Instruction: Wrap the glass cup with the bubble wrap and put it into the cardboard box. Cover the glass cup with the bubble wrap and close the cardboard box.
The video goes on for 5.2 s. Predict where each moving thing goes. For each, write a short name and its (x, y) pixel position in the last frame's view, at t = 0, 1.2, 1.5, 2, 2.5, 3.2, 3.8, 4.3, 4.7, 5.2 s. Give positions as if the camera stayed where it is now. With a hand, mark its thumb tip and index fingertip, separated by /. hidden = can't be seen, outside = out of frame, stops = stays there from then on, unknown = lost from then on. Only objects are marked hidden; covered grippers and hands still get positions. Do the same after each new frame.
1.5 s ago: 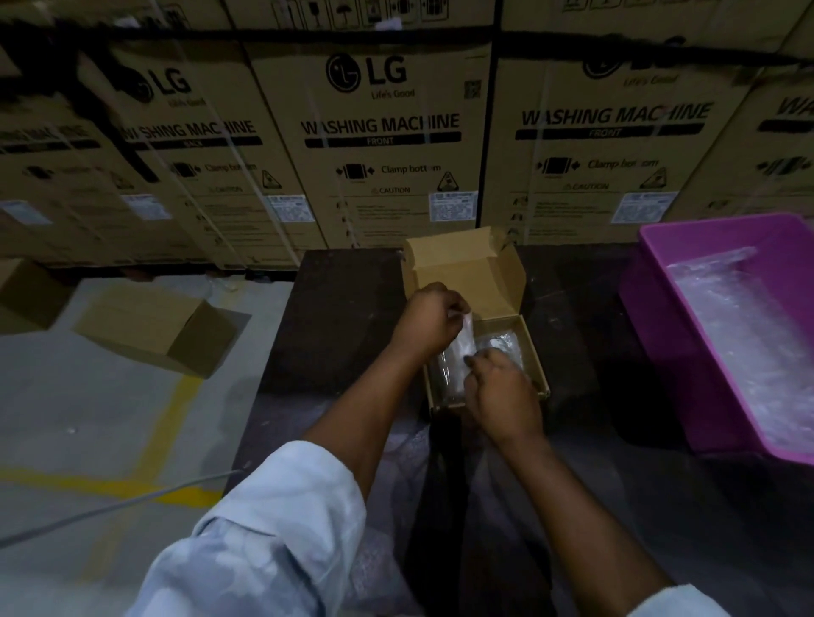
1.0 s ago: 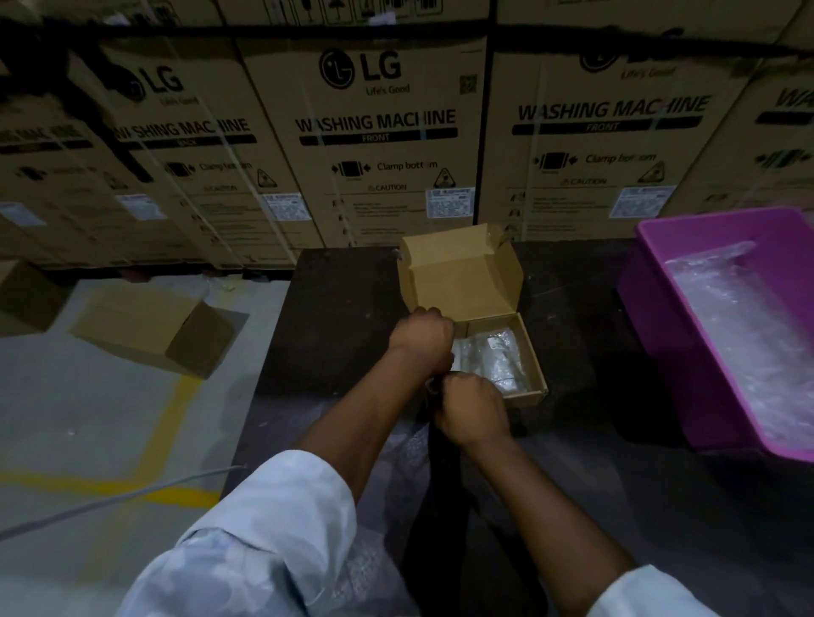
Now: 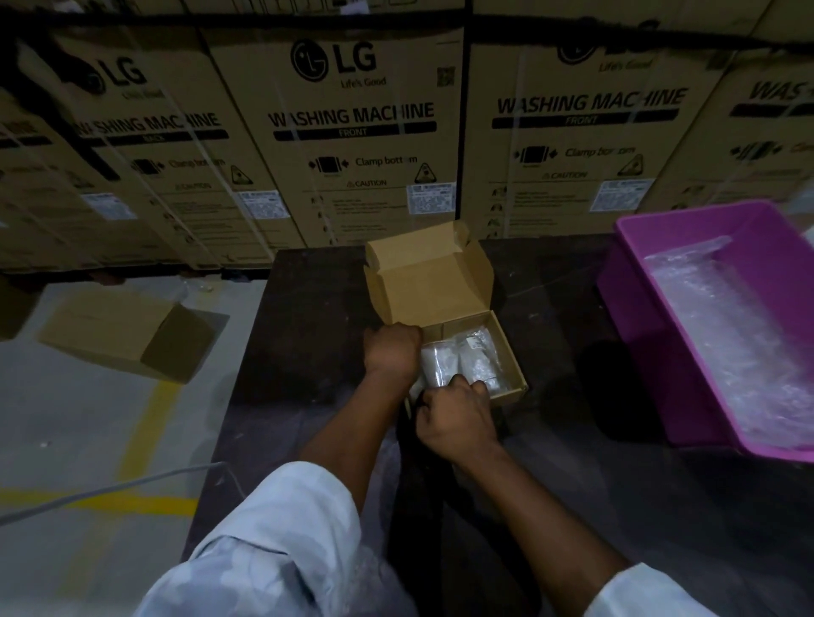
small cardboard box with hinged lid: (444, 324) (442, 324) (442, 323) (443, 324) (467, 293) stops
folded bubble wrap piece: (425, 368) (419, 370) (421, 364) (424, 375) (404, 356) (404, 356) (404, 356) hidden hidden hidden
clear bubble wrap sheet: (731, 337) (731, 337) (731, 337) (731, 337) (731, 337) (720, 352) (708, 360) (737, 352) (752, 338) outside
left hand: (403, 349)/(408, 341) (422, 354)/(396, 331) (425, 355)/(396, 332) (428, 342)/(408, 321) (612, 262)/(590, 231) (676, 301)/(663, 272) (676, 284)/(651, 259) (690, 278)/(675, 268) (747, 224)/(704, 243) outside
right hand: (422, 404)/(427, 405) (426, 412)/(429, 404) (424, 406)/(426, 394) (453, 390)/(446, 377) (665, 242)/(662, 210) (696, 281)/(689, 252) (690, 303)/(679, 296) (720, 291)/(738, 281) (798, 252)/(812, 251) outside

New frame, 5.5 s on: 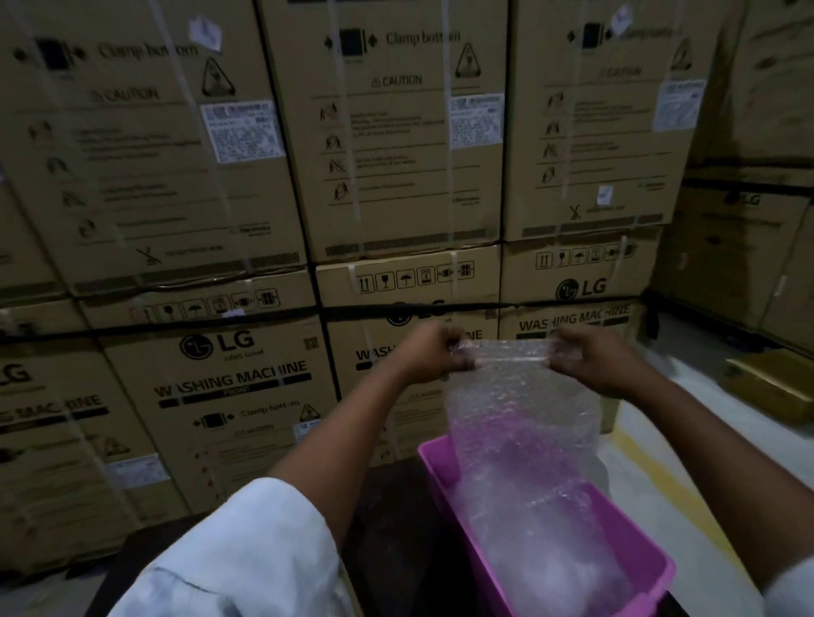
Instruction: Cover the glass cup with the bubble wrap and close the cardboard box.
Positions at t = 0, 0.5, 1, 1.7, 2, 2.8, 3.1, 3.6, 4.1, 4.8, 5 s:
clear bubble wrap sheet: (528, 464) (496, 403) (505, 379) (466, 374) (462, 391) outside (77, 578) outside outside outside outside
left hand: (478, 358)/(473, 352) (422, 264)/(425, 274) (418, 238)/(418, 253) (380, 197)/(374, 206) (378, 249)/(370, 240) (33, 210)/(104, 230) (63, 343)/(77, 331) outside/(18, 295) outside outside/(52, 329) outside/(72, 341)
right hand: (545, 360)/(547, 350) (572, 263)/(572, 265) (589, 228)/(583, 231) (553, 193)/(556, 191) (550, 204)/(541, 181) (319, 199)/(341, 217) (277, 243)/(281, 169) (224, 250)/(223, 248) (235, 310)/(201, 292) (234, 269)/(227, 254) (236, 275)/(228, 249)

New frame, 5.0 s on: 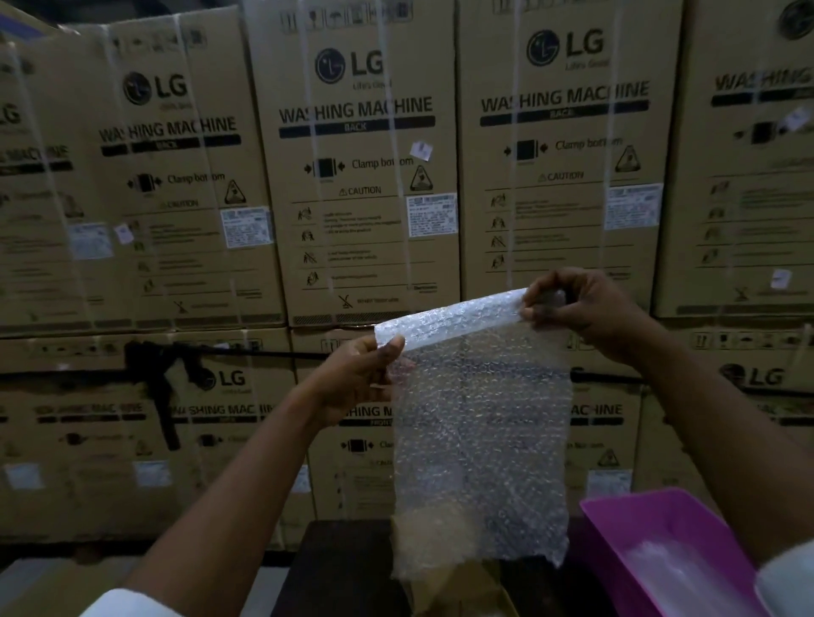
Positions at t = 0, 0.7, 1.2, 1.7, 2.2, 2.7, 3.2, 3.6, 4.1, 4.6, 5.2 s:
clear bubble wrap sheet: (480, 433) (455, 456) (480, 472) (431, 439) (434, 441) (462, 459) (457, 449) (439, 422) (460, 417) (457, 401) (458, 401)
left hand: (404, 338)/(411, 349) (386, 345)/(388, 341) (399, 341)/(415, 376) (397, 345)/(399, 346) (382, 341)/(384, 335) (389, 352)/(384, 341) (388, 335)/(389, 350) (394, 358)/(394, 337) (367, 346)/(378, 344) (387, 355)/(391, 341) (391, 358)/(387, 346)
right hand: (529, 318)/(527, 302) (543, 349)/(532, 341) (550, 336)/(532, 337) (562, 348)/(523, 295) (521, 339)/(491, 330) (522, 350)/(515, 338) (541, 330)/(518, 344) (516, 364)/(499, 341) (535, 335)/(515, 333) (524, 342)/(517, 323) (533, 332)/(519, 335)

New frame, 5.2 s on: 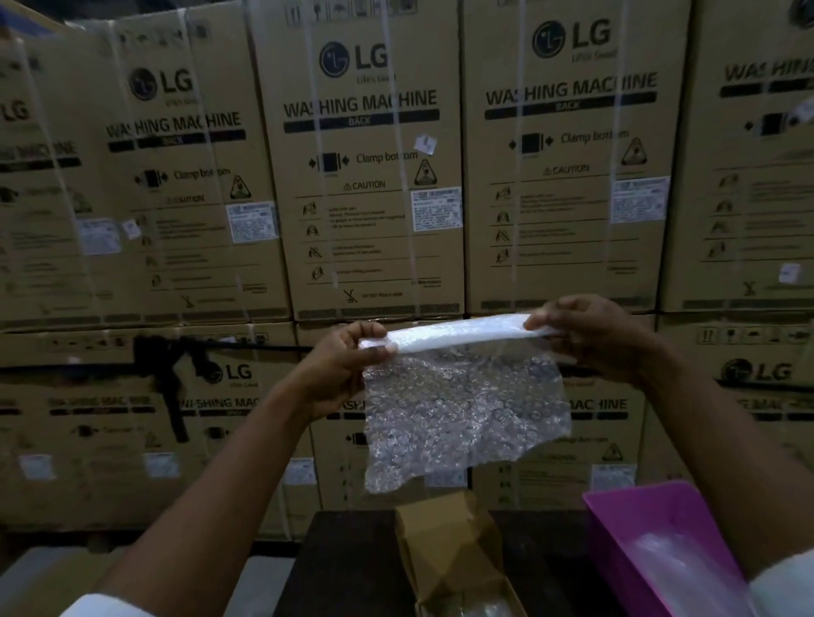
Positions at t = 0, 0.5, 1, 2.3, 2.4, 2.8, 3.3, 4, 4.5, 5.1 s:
clear bubble wrap sheet: (462, 392) (460, 373) (450, 363) (456, 362) (454, 354) (452, 359) (456, 366) (452, 347) (451, 361) (453, 346)
left hand: (396, 349)/(392, 337) (390, 356)/(392, 340) (392, 352)/(389, 335) (394, 361)/(393, 345) (385, 361)/(387, 345) (373, 329)/(395, 346) (401, 377)/(397, 358) (374, 348)/(389, 343) (396, 374)/(398, 354) (431, 363)/(433, 352)
right hand: (537, 323)/(523, 326) (527, 336)/(508, 322) (527, 326)/(513, 327) (523, 335)/(510, 322) (530, 341)/(516, 326) (532, 351)/(531, 343) (519, 367)/(504, 326) (530, 346)/(504, 332) (518, 372)/(502, 345) (455, 350)/(455, 347)

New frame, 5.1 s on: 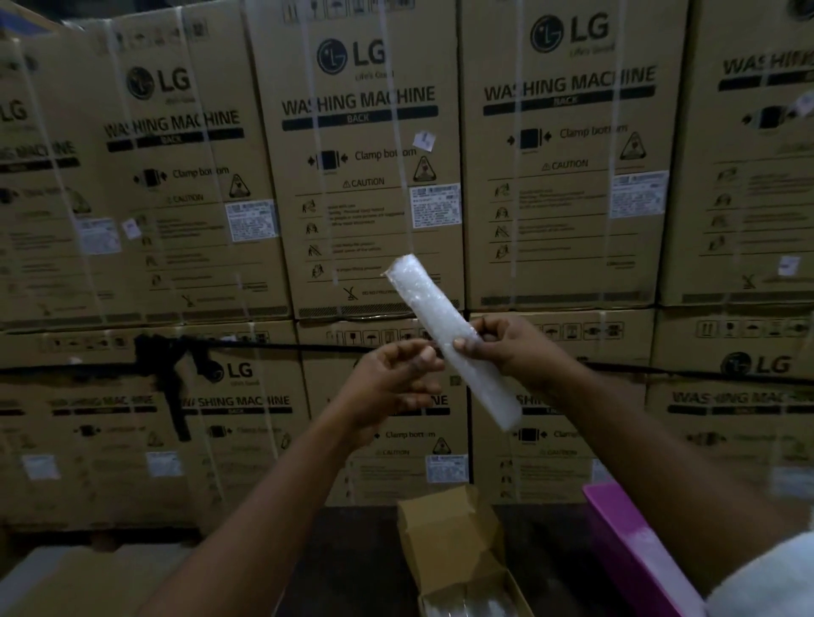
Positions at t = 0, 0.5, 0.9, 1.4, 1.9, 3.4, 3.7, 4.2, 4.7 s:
clear bubble wrap sheet: (453, 341) (451, 349) (461, 365) (447, 347) (434, 362) (492, 598) (489, 607) (484, 612) outside
left hand: (432, 358)/(433, 347) (438, 347)/(426, 328) (465, 373)/(449, 324) (446, 339)/(433, 320) (424, 349)/(413, 329) (470, 587)/(475, 571) (465, 590)/(477, 584) (467, 592)/(476, 586) (478, 609)/(486, 599)
right hand: (454, 345)/(455, 342) (458, 341)/(456, 347) (458, 342)/(454, 349) (452, 344)/(454, 306) (458, 380)/(451, 354) outside outside outside outside

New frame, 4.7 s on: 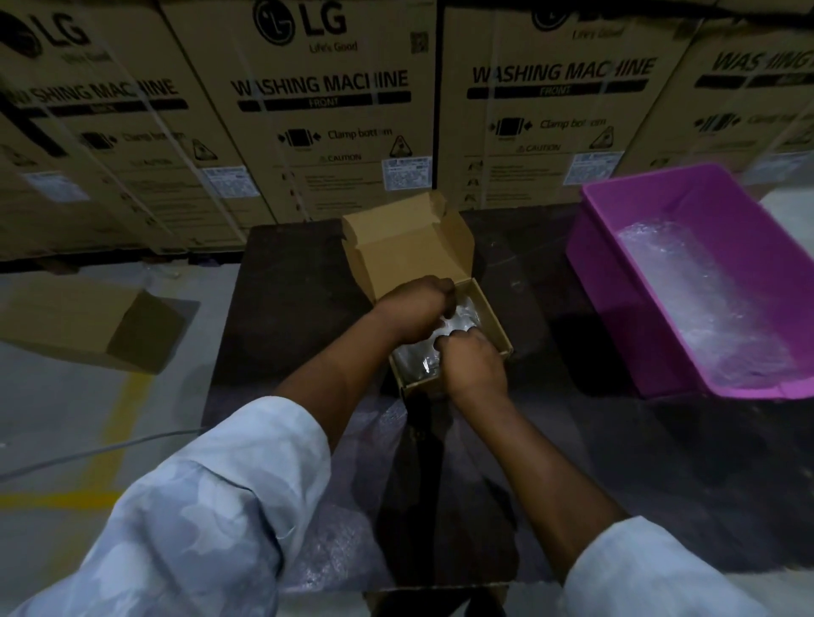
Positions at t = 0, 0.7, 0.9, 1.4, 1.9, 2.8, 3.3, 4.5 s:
left hand: (439, 318)/(447, 307) (428, 306)/(430, 307) (434, 304)/(432, 303) (436, 318)/(447, 311) (448, 292)/(441, 293) (419, 320)/(417, 313) (416, 329)/(424, 302) (676, 266)/(680, 227)
right hand: (449, 347)/(439, 342) (452, 350)/(441, 347) (449, 347)/(441, 345) (447, 339)/(442, 338) (448, 337)/(443, 336) (496, 329)/(491, 325) (499, 340)/(491, 335) (663, 289)/(678, 259)

